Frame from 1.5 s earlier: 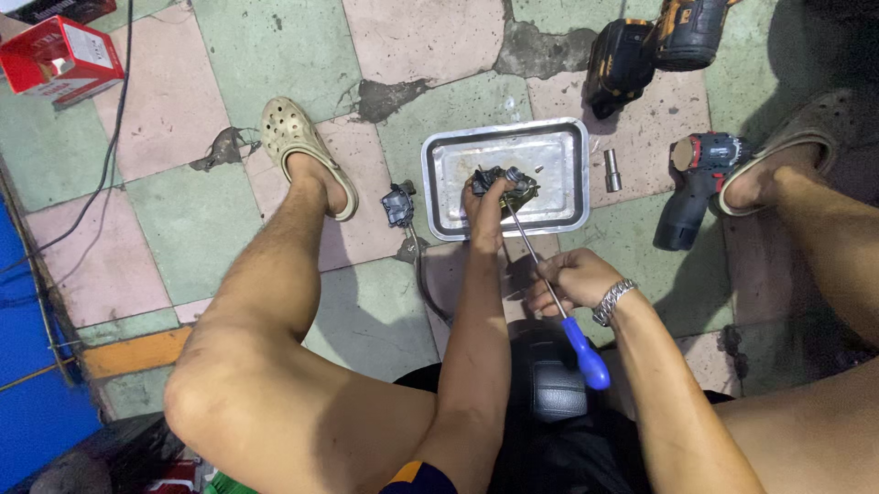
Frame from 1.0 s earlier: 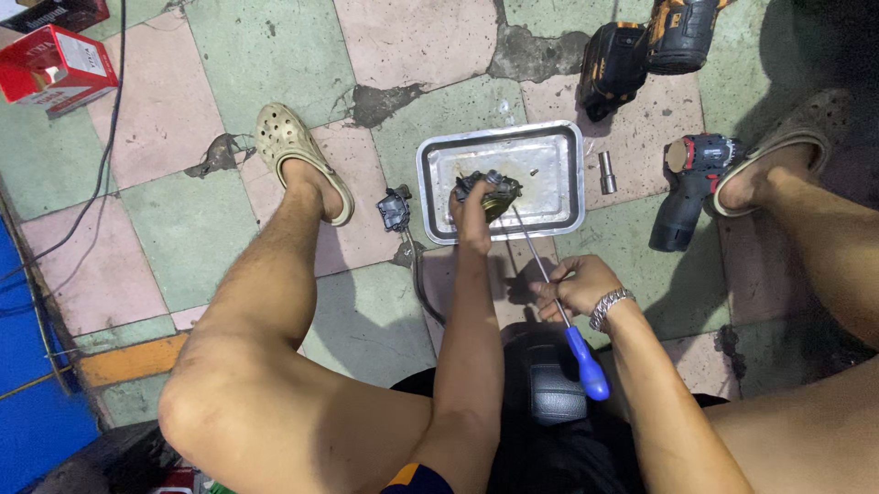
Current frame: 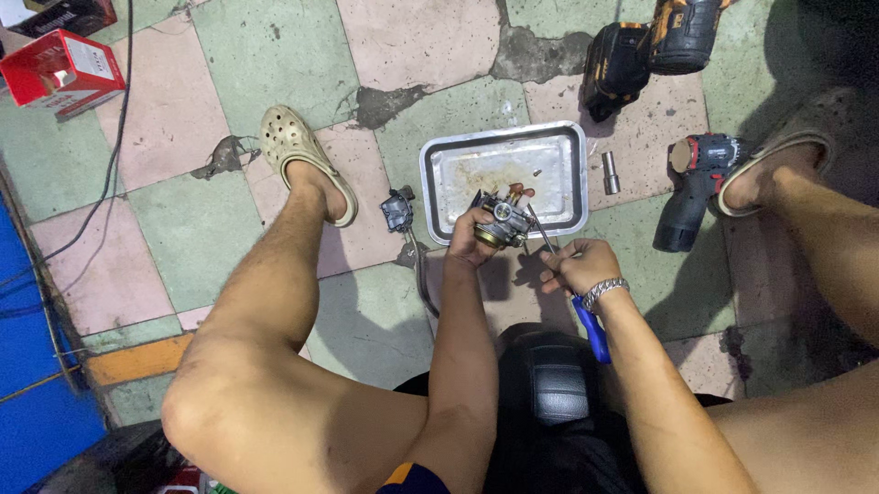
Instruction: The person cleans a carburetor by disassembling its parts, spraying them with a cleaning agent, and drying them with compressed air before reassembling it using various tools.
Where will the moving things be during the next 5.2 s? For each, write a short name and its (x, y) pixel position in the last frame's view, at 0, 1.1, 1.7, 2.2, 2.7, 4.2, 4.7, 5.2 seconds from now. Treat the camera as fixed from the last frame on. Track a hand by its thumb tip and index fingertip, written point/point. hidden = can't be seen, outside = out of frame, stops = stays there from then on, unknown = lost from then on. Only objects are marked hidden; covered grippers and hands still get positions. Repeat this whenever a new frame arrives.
metal carburetor body: (501, 220) (485, 191) (485, 192) (488, 192) (492, 195) (481, 189) (490, 191) (492, 192)
blue-handled screwdriver: (567, 283) (562, 294) (539, 309) (539, 309) (539, 306) (553, 295) (543, 311) (530, 311)
round brass carburetor cap: (490, 237) (481, 204) (482, 204) (486, 205) (489, 208) (479, 203) (489, 208) (489, 210)
left hand: (490, 213)/(510, 202) (471, 181)/(480, 179) (471, 180)/(483, 180) (476, 180)/(482, 179) (478, 182)/(482, 180) (462, 183)/(469, 176) (476, 184)/(486, 176) (476, 187)/(494, 179)
right hand: (542, 253)/(553, 264) (556, 325)/(551, 309) (543, 341)/(543, 321) (542, 337)/(549, 310) (548, 349)/(545, 312) (567, 325)/(567, 311) (534, 305)/(531, 320) (528, 288)/(519, 292)

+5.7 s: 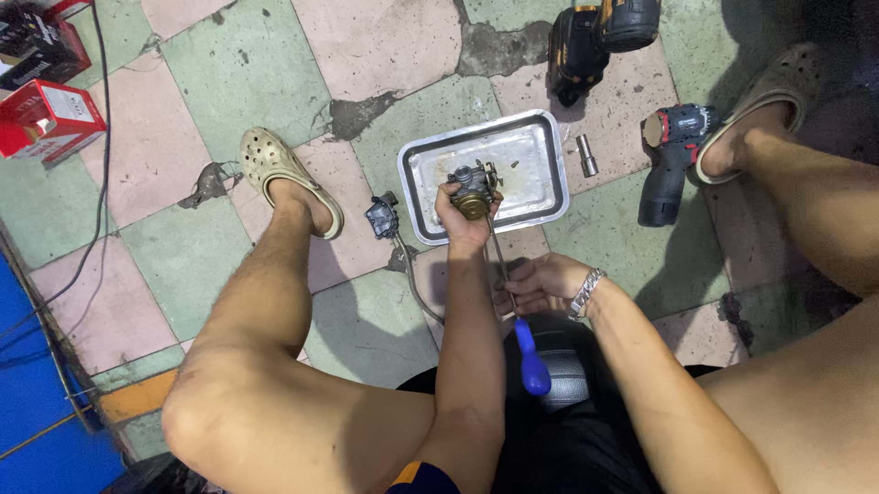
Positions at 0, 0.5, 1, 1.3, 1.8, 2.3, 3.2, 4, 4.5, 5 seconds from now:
metal carburetor body: (472, 188) (473, 189) (472, 188) (472, 189) (464, 197) (480, 211) (474, 195) (476, 195) (471, 193) (464, 183)
blue-handled screwdriver: (514, 305) (513, 303) (517, 299) (512, 301) (531, 267) (540, 267) (536, 243) (524, 207) (532, 128) (493, 71)
round brass carburetor cap: (472, 206) (473, 207) (472, 206) (470, 207) (461, 214) (469, 227) (473, 214) (481, 218) (494, 141) (486, 70)
left hand: (455, 181)/(475, 173) (456, 184)/(473, 174) (455, 182)/(475, 173) (454, 183)/(474, 174) (447, 189)/(461, 178) (456, 205)/(495, 173) (458, 190)/(468, 184) (461, 186)/(475, 182) (453, 179)/(470, 172) (443, 177)/(457, 170)
right hand: (511, 283)/(508, 284) (504, 282)/(504, 287) (498, 282)/(500, 282) (502, 279)/(503, 287) (518, 246)/(529, 258) (520, 241)/(529, 253) (508, 224)/(512, 241) (489, 223)/(492, 218) (497, 146)/(502, 145) (478, 78)/(496, 52)

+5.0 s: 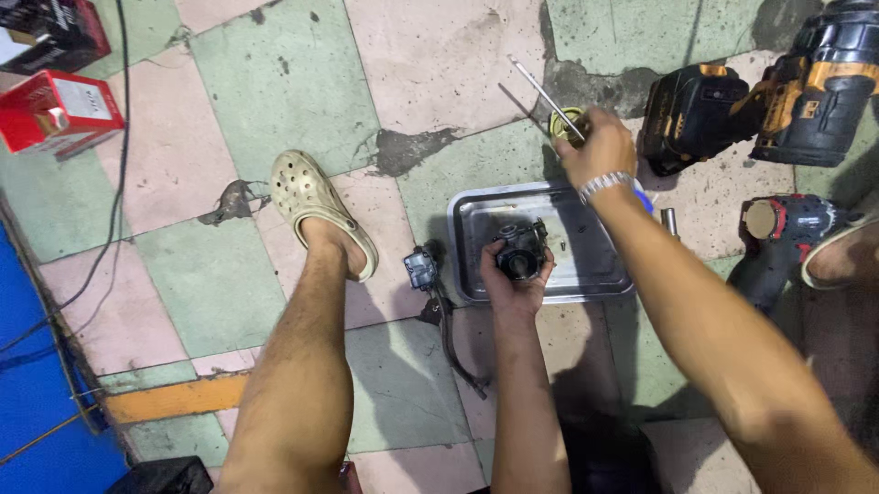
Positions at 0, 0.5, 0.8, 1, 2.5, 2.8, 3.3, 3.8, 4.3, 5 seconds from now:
metal carburetor body: (521, 252) (528, 236) (528, 236) (520, 237) (526, 227) (526, 227) (527, 230) (525, 232) (522, 237) (500, 245)
blue-handled screwdriver: (578, 133) (592, 275) (582, 271) (639, 256) (556, 255) (543, 256) (556, 251) (601, 263) (633, 247) (630, 268)
black rubber diaphragm slide: (519, 263) (530, 251) (530, 251) (519, 251) (532, 240) (536, 240) (535, 239) (565, 236) (591, 233) (592, 244)
left hand: (498, 244)/(513, 233) (511, 231)/(528, 222) (513, 229)/(535, 226) (502, 234)/(508, 222) (508, 216)/(532, 215) (513, 218)/(523, 217) (515, 217)/(520, 221) (505, 220)/(516, 217) (493, 225)/(510, 217) (481, 221)/(461, 234)
right hand: (558, 138)/(585, 111) (548, 261)/(553, 290) (540, 270)/(547, 287) (588, 262)/(591, 272) (534, 257)/(539, 243) (538, 259)/(535, 242) (538, 257)/(547, 246) (564, 256)/(570, 241) (613, 239)/(602, 247) (614, 256)/(608, 257)

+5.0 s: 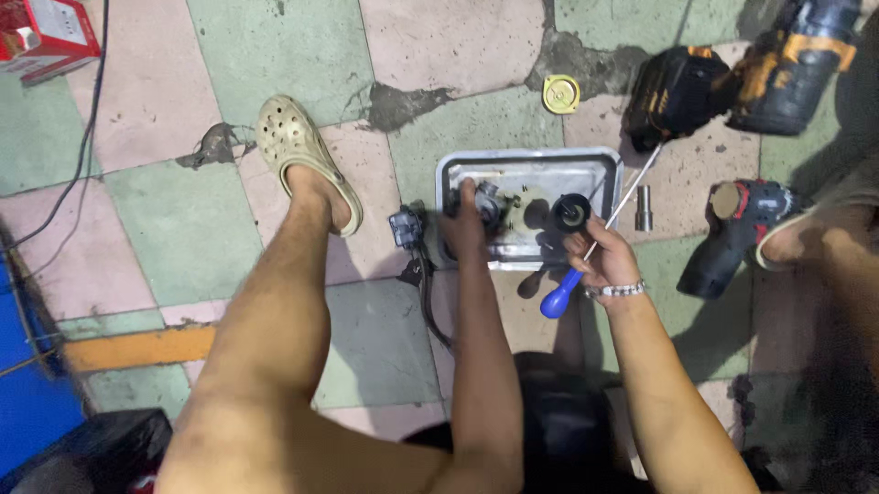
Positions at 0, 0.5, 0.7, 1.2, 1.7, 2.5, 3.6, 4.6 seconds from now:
blue-handled screwdriver: (606, 231) (608, 254) (605, 249) (602, 228) (591, 218) (619, 239) (623, 306) hidden
black rubber diaphragm slide: (571, 211) (568, 221) (562, 215) (567, 196) (562, 93) (548, 94) stops
left hand: (468, 180)/(446, 196) (501, 178)/(458, 193) (503, 185)/(457, 175) (575, 200)/(572, 187) (575, 90)/(567, 87) (552, 164)/(545, 147) (575, 229)/(572, 221) unknown
right hand: (591, 220)/(586, 221) (593, 230)/(584, 232) (590, 224)/(578, 224) (592, 199)/(572, 197) (570, 207)/(554, 211) (605, 253)/(608, 244) (506, 310)/(520, 284) unknown

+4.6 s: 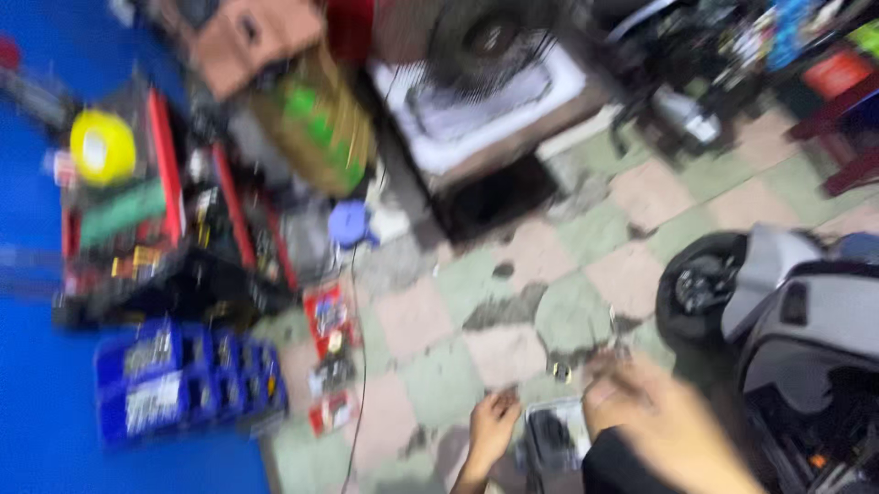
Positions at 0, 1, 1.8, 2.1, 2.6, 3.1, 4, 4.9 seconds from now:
left hand: (517, 406)/(515, 398) (645, 97)/(644, 91) outside outside outside outside outside outside
right hand: (586, 415)/(585, 407) (683, 80)/(682, 79) outside outside outside outside outside outside

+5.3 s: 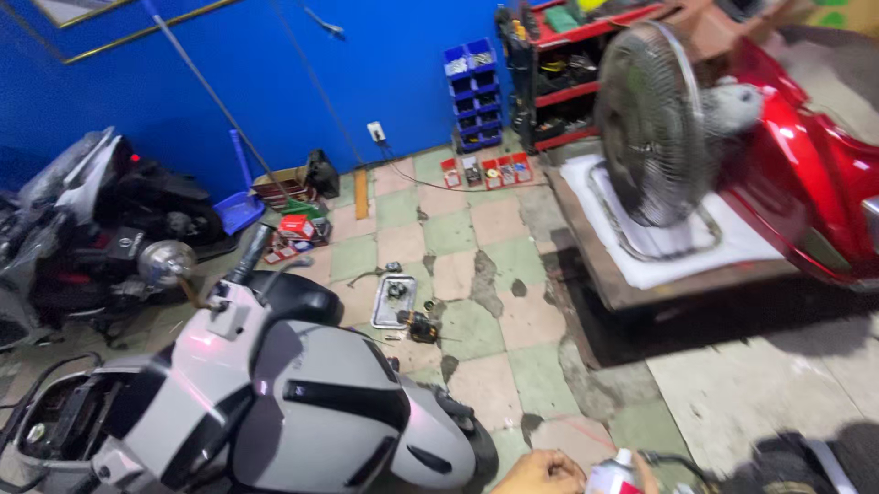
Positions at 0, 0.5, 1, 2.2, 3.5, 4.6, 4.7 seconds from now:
white and red spray can: (614, 478) (505, 285) (449, 157) (409, 236) hidden (399, 101) (399, 101)
orange air hose with blow gun: hidden hidden hidden hidden outside (404, 72) (399, 75)
left hand: (576, 489)/(582, 486) (486, 302)/(490, 301) (468, 163)/(452, 164) (417, 231)/(408, 240) outside (415, 74)/(412, 75) (410, 75)/(407, 78)
right hand: (588, 444)/(608, 415) (504, 282)/(522, 249) (455, 172)/(453, 150) (448, 218)/(457, 223) (429, 43)/(429, 43) (411, 87)/(412, 89) (411, 88)/(410, 89)

